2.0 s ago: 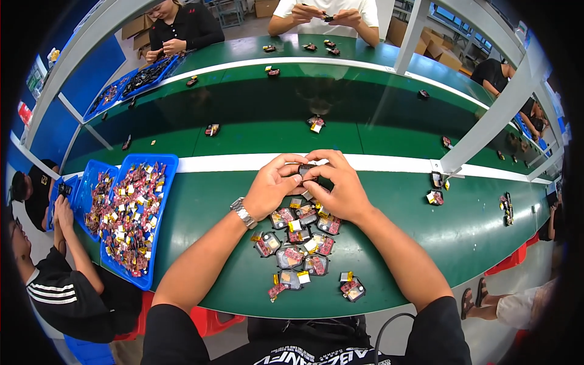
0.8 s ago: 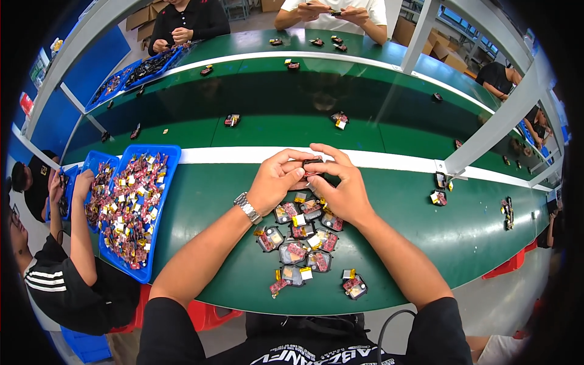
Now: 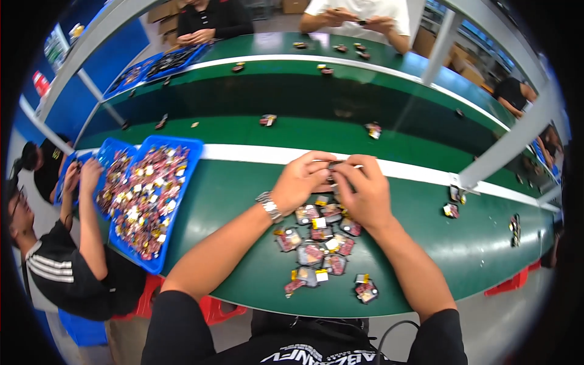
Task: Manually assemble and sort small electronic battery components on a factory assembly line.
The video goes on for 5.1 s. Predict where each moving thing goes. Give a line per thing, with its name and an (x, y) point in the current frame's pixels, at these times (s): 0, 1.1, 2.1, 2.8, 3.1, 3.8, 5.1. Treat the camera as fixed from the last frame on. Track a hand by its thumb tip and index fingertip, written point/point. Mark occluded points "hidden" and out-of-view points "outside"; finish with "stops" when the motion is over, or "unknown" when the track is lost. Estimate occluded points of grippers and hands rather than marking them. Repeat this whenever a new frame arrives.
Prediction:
black casing with red circuit board and battery: (336, 168) (366, 169) (481, 159) stops
black casing with red circuit board and battery: (373, 130) (373, 130) (358, 166) (344, 176) (345, 179) (348, 181) (349, 173)
left hand: (330, 171)/(336, 159) (329, 168)/(331, 161) (326, 158)/(337, 162) (330, 177)/(338, 162) (331, 177)/(336, 167) (332, 183)/(338, 169) (329, 177)/(335, 168)
right hand: (342, 175)/(343, 169) (344, 170)/(345, 163) (358, 177)/(366, 148) (346, 185)/(344, 173) (343, 188)/(346, 181) (343, 189)/(343, 186) (338, 188)/(335, 179)

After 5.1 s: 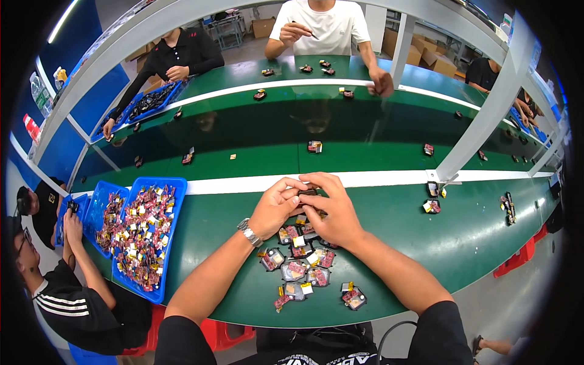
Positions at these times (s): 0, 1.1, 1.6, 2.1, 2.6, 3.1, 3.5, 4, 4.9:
black casing with red circuit board and battery: (308, 192) (306, 192) (307, 190) (304, 191) (302, 190) (325, 188) (305, 192) (326, 151) (333, 145)
black casing with red circuit board and battery: (315, 146) (315, 146) (315, 146) (315, 146) (315, 146) (315, 146) (315, 146) (315, 146) (357, 137)
left hand: (299, 197)/(303, 188) (295, 197)/(299, 186) (296, 195)/(300, 184) (298, 196)/(301, 184) (301, 196)/(304, 185) (306, 195)/(309, 184) (285, 197)/(285, 187) (293, 192)/(297, 187) (295, 193)/(299, 190)
right hand: (307, 206)/(302, 199) (306, 204)/(303, 196) (305, 202)/(304, 195) (308, 198)/(305, 192) (312, 202)/(309, 192) (317, 207)/(317, 196) (296, 198)/(298, 189) (327, 148)/(333, 142) (367, 152)/(377, 129)

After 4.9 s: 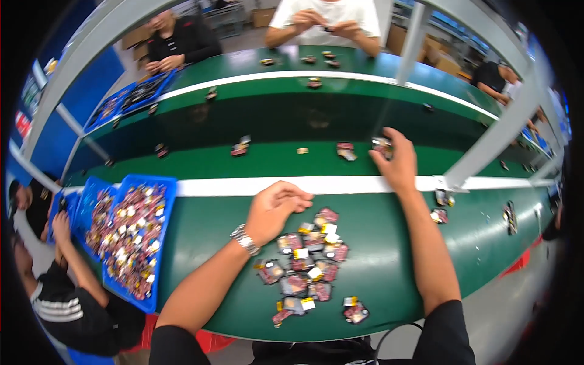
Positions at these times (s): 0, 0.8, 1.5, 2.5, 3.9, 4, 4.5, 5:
black casing with red circuit board and battery: (381, 146) (298, 190) (304, 192) (316, 194) stops
left hand: (298, 198)/(302, 195) (288, 187)/(302, 177) (299, 198)/(302, 178) (298, 203)/(304, 182) (292, 200)/(298, 185) (290, 198)/(296, 185) (286, 195)/(291, 187) (286, 198)/(286, 187)
right hand: (376, 154)/(387, 130) (313, 202)/(316, 190) (314, 207)/(314, 201) (308, 203)/(310, 201) (304, 206)/(305, 203) (303, 203)/(304, 200) (299, 206)/(299, 199) (302, 206)/(297, 201)

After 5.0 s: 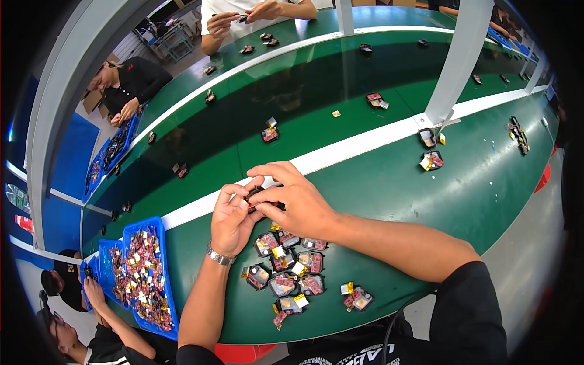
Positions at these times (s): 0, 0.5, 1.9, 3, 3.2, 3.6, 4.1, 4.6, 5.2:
black casing with red circuit board and battery: (255, 195) (257, 196) (242, 201) (305, 133) (321, 117) stops
black casing with red circuit board and battery: (270, 131) (270, 131) (270, 131) (270, 131) (298, 118) (187, 234) (187, 242) (210, 226) (227, 215)
left hand: (245, 202)/(243, 190) (243, 205)/(243, 195) (255, 193)/(256, 183) (254, 195)/(256, 183) (259, 192)/(260, 181) (240, 184)/(264, 179) (254, 187)/(260, 169) (261, 196)/(260, 176) (259, 197)/(260, 180)
right hand: (263, 205)/(256, 201) (264, 208)/(255, 203) (265, 189)/(263, 181) (320, 103)/(336, 95) (318, 116)/(326, 104) (284, 188)/(266, 160) (276, 192)/(265, 182) (275, 198)/(271, 193) (273, 201)/(270, 196)

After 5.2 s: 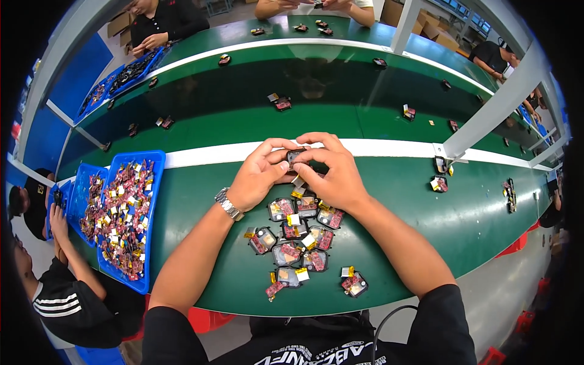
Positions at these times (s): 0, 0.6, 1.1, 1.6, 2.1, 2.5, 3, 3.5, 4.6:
black casing with red circuit board and battery: (297, 158) (291, 159) (292, 158) (302, 156) (303, 156) (307, 152) (292, 138) hidden (380, 109)
black casing with red circuit board and battery: (281, 103) (281, 103) (281, 103) (281, 103) (281, 103) (281, 103) (281, 103) (333, 101) (292, 160)
left hand: (287, 162)/(292, 147) (286, 159)/(292, 146) (282, 160)/(287, 148) (281, 159)/(286, 146) (285, 160)/(291, 148) (285, 158)/(289, 145) (281, 150)/(284, 131) (290, 158)/(300, 151) (291, 160)/(298, 147)
right hand: (301, 170)/(299, 164) (298, 169)/(293, 160) (294, 173)/(290, 162) (297, 165)/(297, 156) (300, 169)/(302, 163) (298, 164)/(301, 161) (295, 154)/(298, 143) (340, 107)/(355, 90) (304, 165)/(303, 154)

